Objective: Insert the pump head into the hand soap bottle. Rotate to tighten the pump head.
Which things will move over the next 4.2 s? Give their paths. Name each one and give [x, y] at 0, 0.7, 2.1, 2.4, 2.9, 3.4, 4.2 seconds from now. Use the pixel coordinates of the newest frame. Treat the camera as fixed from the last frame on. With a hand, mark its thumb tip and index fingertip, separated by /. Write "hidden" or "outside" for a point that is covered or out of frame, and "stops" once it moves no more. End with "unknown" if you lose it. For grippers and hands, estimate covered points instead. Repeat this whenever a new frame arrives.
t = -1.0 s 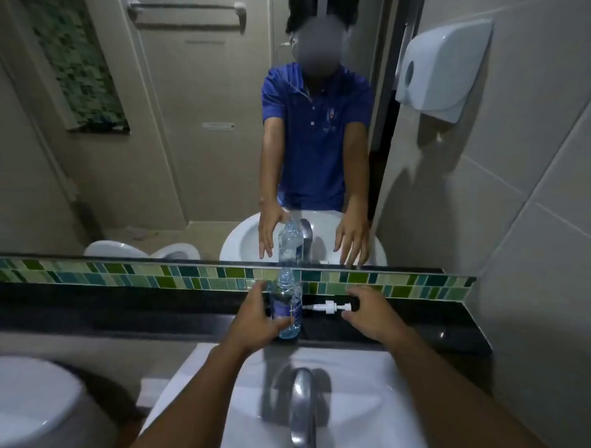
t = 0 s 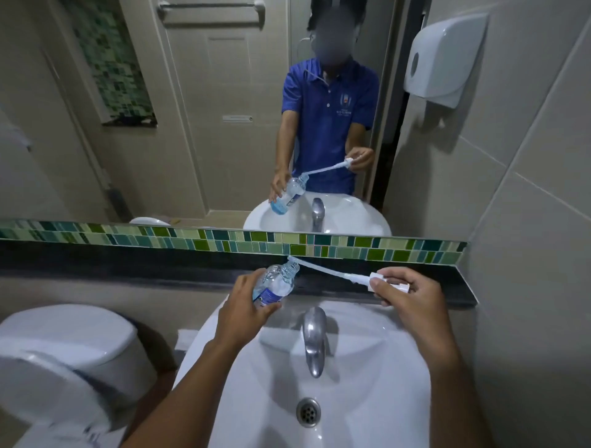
clear hand soap bottle with blue label: [274, 285] [276, 325] [331, 395] [327, 394] [327, 392] [324, 385] [316, 354]
white pump head with tube: [376, 282] [391, 321] [369, 343] [359, 341] [350, 336] [348, 332] [332, 305]
left hand: [281, 305]/[262, 270] [281, 345]/[268, 301] [350, 416]/[338, 354] [344, 412]/[334, 352] [342, 409]/[333, 350] [342, 402]/[326, 341] [331, 366]/[313, 321]
right hand: [373, 283]/[376, 279] [384, 324]/[395, 308] [341, 334]/[352, 328] [342, 339]/[350, 322] [356, 337]/[340, 314] [340, 334]/[342, 312] [333, 317]/[337, 296]

